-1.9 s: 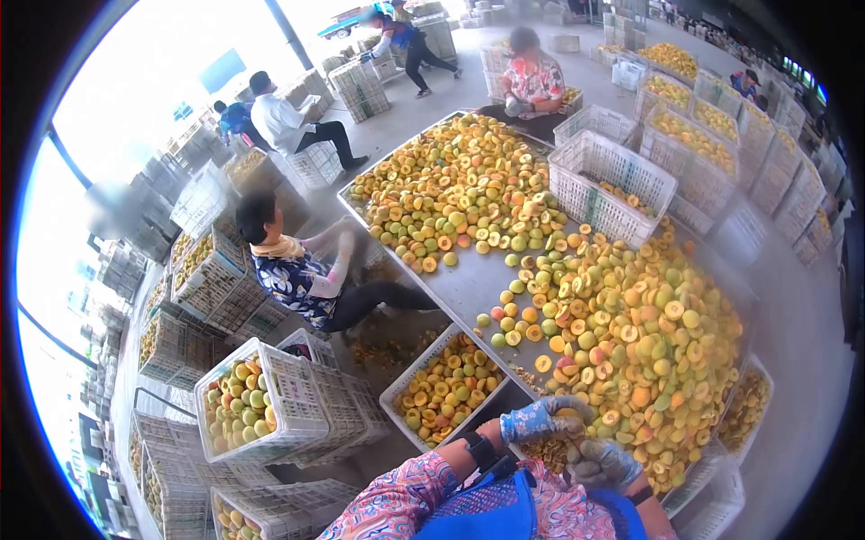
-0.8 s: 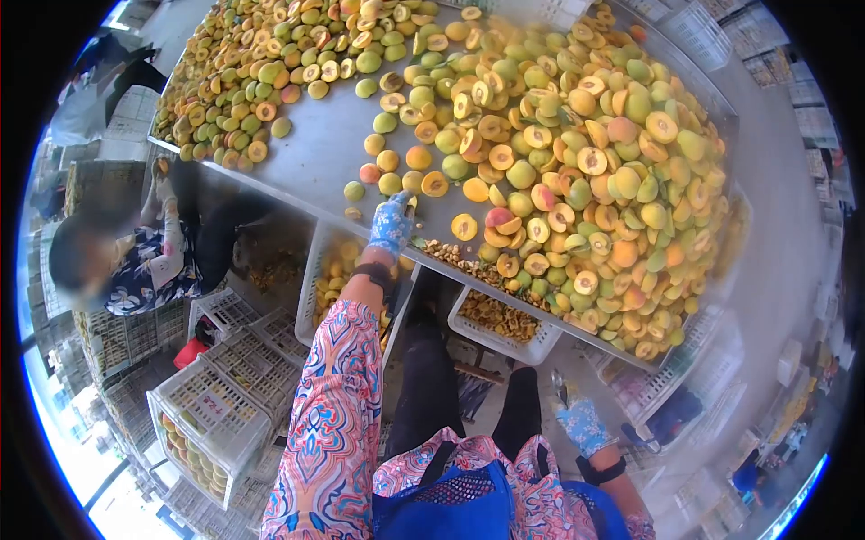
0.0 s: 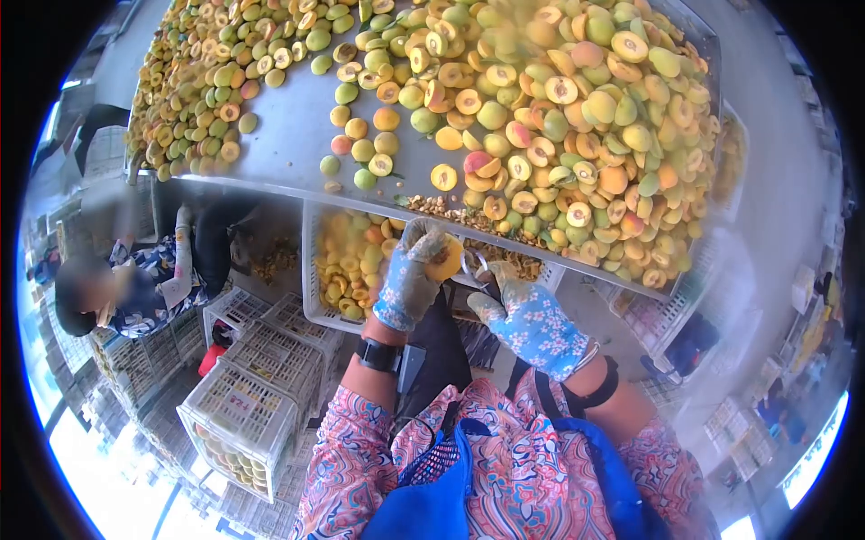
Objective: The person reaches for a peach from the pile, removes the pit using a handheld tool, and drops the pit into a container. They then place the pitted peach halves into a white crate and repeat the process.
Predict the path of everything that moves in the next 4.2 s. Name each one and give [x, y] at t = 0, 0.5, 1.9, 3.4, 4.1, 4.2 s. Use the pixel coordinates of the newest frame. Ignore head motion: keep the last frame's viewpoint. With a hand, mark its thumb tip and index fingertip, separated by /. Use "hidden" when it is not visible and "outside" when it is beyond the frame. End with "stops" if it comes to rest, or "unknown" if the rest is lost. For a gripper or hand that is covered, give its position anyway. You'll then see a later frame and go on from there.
metal pitting tool: [481, 274] [485, 345] [500, 425] [498, 271] [486, 335] [485, 351]
yellow peach half: [443, 256] [471, 351] [496, 398] hidden hidden hidden
yellow peach half: [443, 177] [443, 177] [443, 177] [462, 235] [480, 346] [485, 351]
left hand: [434, 233]/[442, 224] [438, 318]/[482, 300] [447, 377]/[500, 357] [456, 217]/[466, 206] [428, 315]/[484, 280] [448, 323]/[487, 293]
right hand: [475, 304]/[490, 276] [480, 376]/[500, 343] [496, 450]/[507, 456] [498, 296]/[508, 277] [481, 370]/[501, 334] [472, 384]/[492, 346]

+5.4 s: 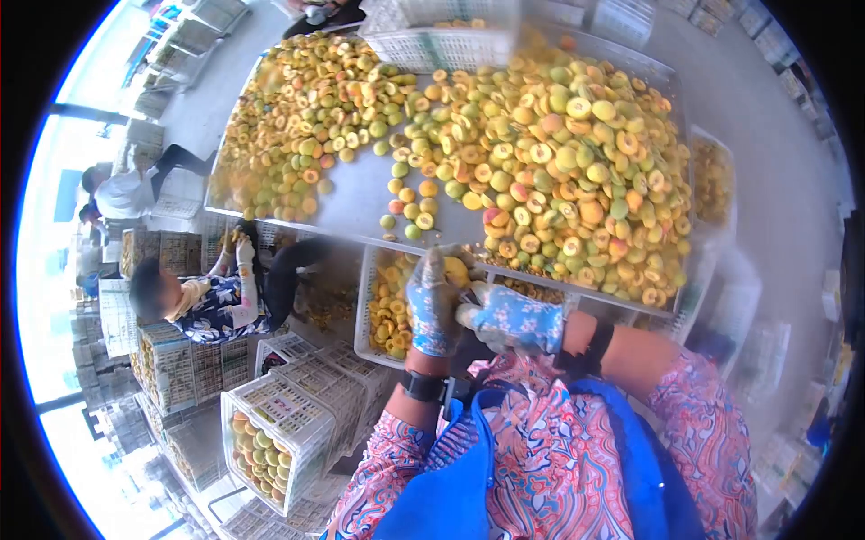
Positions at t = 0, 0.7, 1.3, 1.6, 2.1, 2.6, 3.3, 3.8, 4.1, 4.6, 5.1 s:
metal pitting tool: [462, 293] [457, 279] [443, 279] [444, 268] [467, 268] [505, 296] [539, 300] [521, 258] [496, 255] [491, 265] [488, 260]
yellow peach half: [454, 273] [446, 259] [443, 251] [440, 248] [462, 253] [471, 263] hidden hidden hidden hidden hidden
red-blushed peach half: [491, 216] [491, 216] [491, 216] [491, 216] [491, 216] [491, 216] [491, 216] [475, 236] [490, 249] [488, 245] [482, 249]
left hand: [430, 254]/[455, 251] [426, 242]/[446, 237] [417, 237]/[438, 227] [405, 226]/[436, 219] [435, 226]/[465, 229] [449, 243]/[472, 245] [480, 232]/[483, 209] [475, 228]/[476, 226] [488, 236]/[493, 237] [484, 235]/[487, 234] [480, 241]/[482, 237]
right hand: [454, 314]/[462, 320] [457, 308]/[455, 312] [440, 304]/[450, 301] [441, 293]/[451, 298] [466, 285]/[475, 297] [506, 313]/[510, 299] [532, 307]/[544, 295] [517, 269]/[523, 258] [492, 266]/[505, 256] [485, 273]/[490, 274] [485, 263]/[484, 275]

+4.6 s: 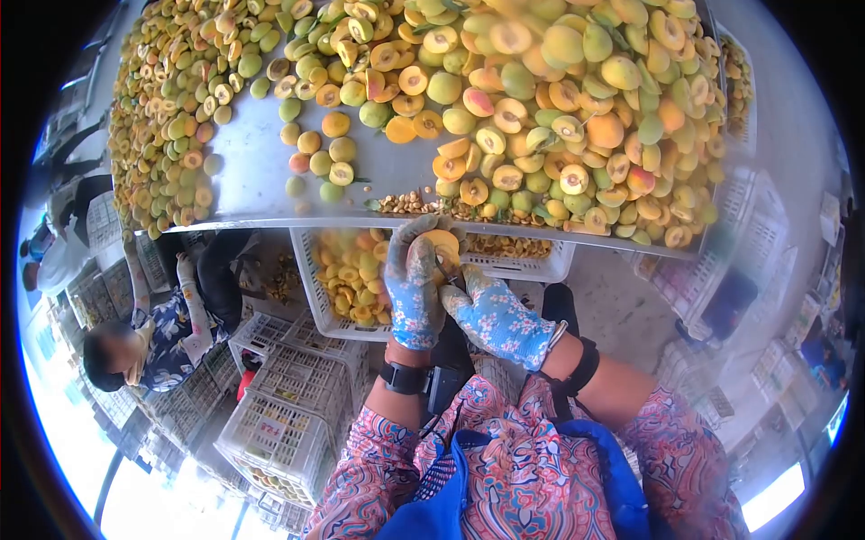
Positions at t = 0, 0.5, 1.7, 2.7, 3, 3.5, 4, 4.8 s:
metal pitting tool: [451, 271] [443, 285] [459, 294] [515, 270] [494, 243] [449, 267] [425, 309] [518, 286]
red-blushed peach half: [438, 251] [428, 268] [451, 272] hidden hidden hidden hidden hidden
orange-yellow peach half: [449, 166] [449, 166] [449, 166] [452, 167] [445, 197] [433, 258] [417, 293] hidden
left hand: [425, 241]/[432, 222] [418, 258]/[424, 235] [429, 255]/[450, 245] [454, 165]/[433, 154] [447, 195]/[441, 182] [409, 239]/[438, 222] [394, 286]/[415, 255] [354, 292]/[344, 284]
right hand: [442, 293]/[452, 284] [437, 300]/[440, 313] [452, 313]/[452, 318] [509, 285]/[520, 268] [489, 261]/[496, 247] [448, 291]/[464, 270] [425, 324]/[431, 344] [513, 302]/[520, 295]

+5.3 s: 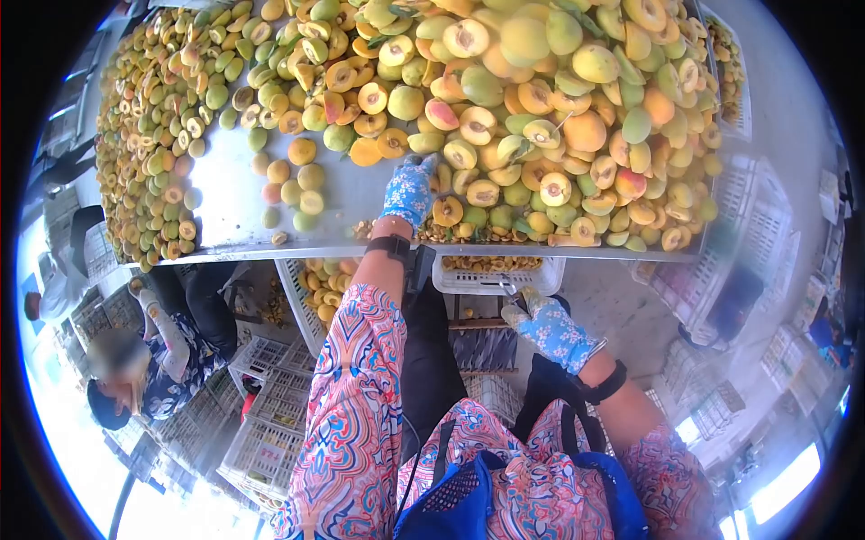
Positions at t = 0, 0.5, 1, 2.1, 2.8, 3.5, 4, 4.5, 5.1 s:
metal pitting tool: [512, 293] [385, 304] [315, 423] outside [519, 364] [486, 317] [472, 247] [447, 242] [449, 319]
yellow peach half: [438, 177] [326, 325] outside hidden [364, 495] hidden hidden hidden hidden
yellow peach half: hidden [394, 179] [394, 179] [394, 179] [394, 179] [394, 179] [404, 187] [433, 233] [444, 334]
left hand: [429, 192]/[430, 158] [348, 268]/[372, 249] [228, 432]/[247, 381] outside [395, 413]/[391, 385] [348, 236]/[339, 216] [412, 191]/[403, 170] [418, 214]/[444, 209] [432, 331]/[446, 306]
right hand: [505, 315]/[514, 304] [387, 342]/[414, 311] [317, 456]/[340, 418] outside [522, 402]/[535, 371] [478, 342]/[492, 334] [465, 275]/[470, 264] [446, 267]/[456, 236] [447, 334]/[452, 318]

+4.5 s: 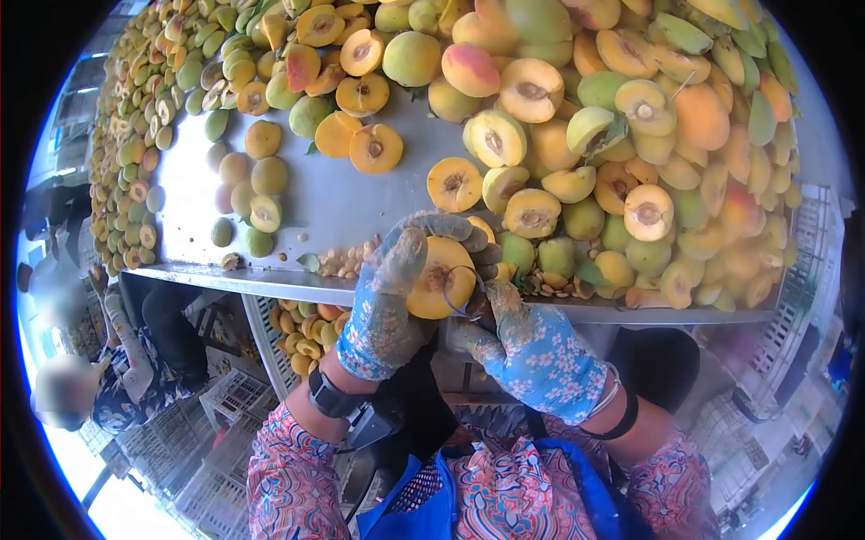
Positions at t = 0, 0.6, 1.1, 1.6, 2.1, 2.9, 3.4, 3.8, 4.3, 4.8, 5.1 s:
metal pitting tool: [466, 296] [458, 426] [467, 521] [469, 516] [501, 498] [543, 374] [536, 410] [485, 417] [482, 439] [478, 420] [483, 424]
yellow peach half: [439, 277] [447, 466] [456, 538] [466, 525] [491, 495] hidden hidden hidden hidden hidden hidden
yellow peach half: [454, 184] [454, 184] [454, 184] [454, 184] [454, 184] [454, 184] [456, 177] [477, 412] [481, 474] [476, 456] [475, 437]
left hand: [407, 231]/[465, 231] [423, 469]/[455, 423] outside/[468, 513] [452, 538]/[475, 497] [458, 516]/[490, 462] [336, 386]/[324, 364] [458, 195]/[446, 149] [468, 418]/[488, 384] [455, 492]/[485, 457] [442, 464]/[495, 437] [464, 444]/[501, 409]
right hand: [462, 342]/[485, 287] [452, 448]/[463, 423] [458, 527]/[470, 528] [469, 518]/[478, 523] [485, 505]/[502, 508] [543, 400]/[552, 360] [536, 437]/[542, 396] [483, 443]/[497, 407] [469, 463]/[475, 431] [473, 441]/[481, 413] [478, 449]/[493, 414]

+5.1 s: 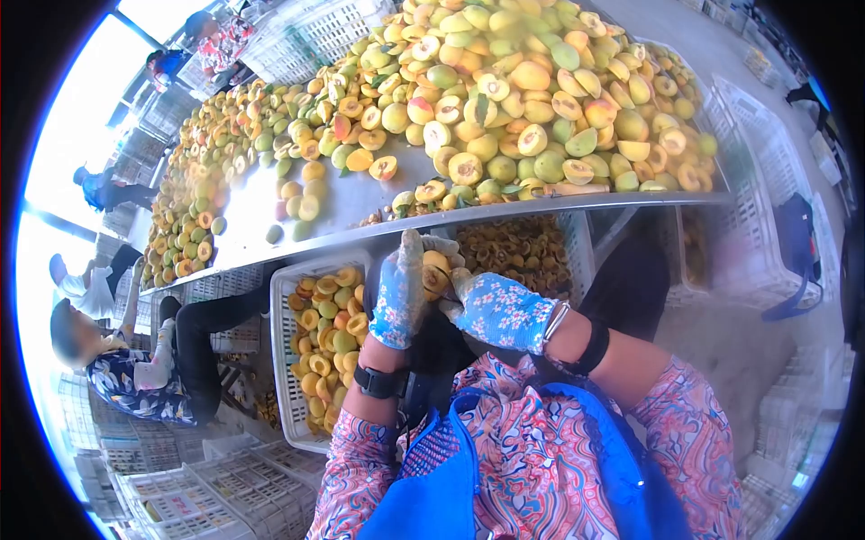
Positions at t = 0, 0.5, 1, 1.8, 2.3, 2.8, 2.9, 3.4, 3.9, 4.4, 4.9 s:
metal pitting tool: [445, 283] [450, 282] [445, 271] [497, 255] [521, 210] [474, 210] [470, 225] [471, 266] [466, 278] [471, 274] [463, 264]
yellow peach half: [432, 274] [438, 270] [437, 255] hidden hidden hidden hidden hidden hidden hidden hidden
yellow peach half: [430, 192] [430, 192] [430, 192] [430, 192] [473, 171] [489, 208] [485, 222] [456, 255] [456, 258] [454, 254] [456, 249]
left hand: [411, 234]/[449, 245] [406, 233]/[456, 241] [410, 231]/[445, 237] [345, 255]/[332, 244] [476, 175]/[471, 149] [479, 197]/[484, 181] [466, 206]/[484, 194] [439, 228]/[462, 217] [431, 236]/[458, 229] [429, 244]/[454, 231] [426, 222]/[459, 218]
right hand: [442, 306]/[458, 290] [440, 305]/[454, 304] [438, 292]/[455, 306] [503, 277]/[512, 259] [513, 231]/[516, 232] [467, 235]/[474, 222] [467, 245]/[475, 223] [472, 287]/[490, 262] [460, 295]/[477, 282] [461, 293]/[478, 306] [461, 286]/[477, 303]

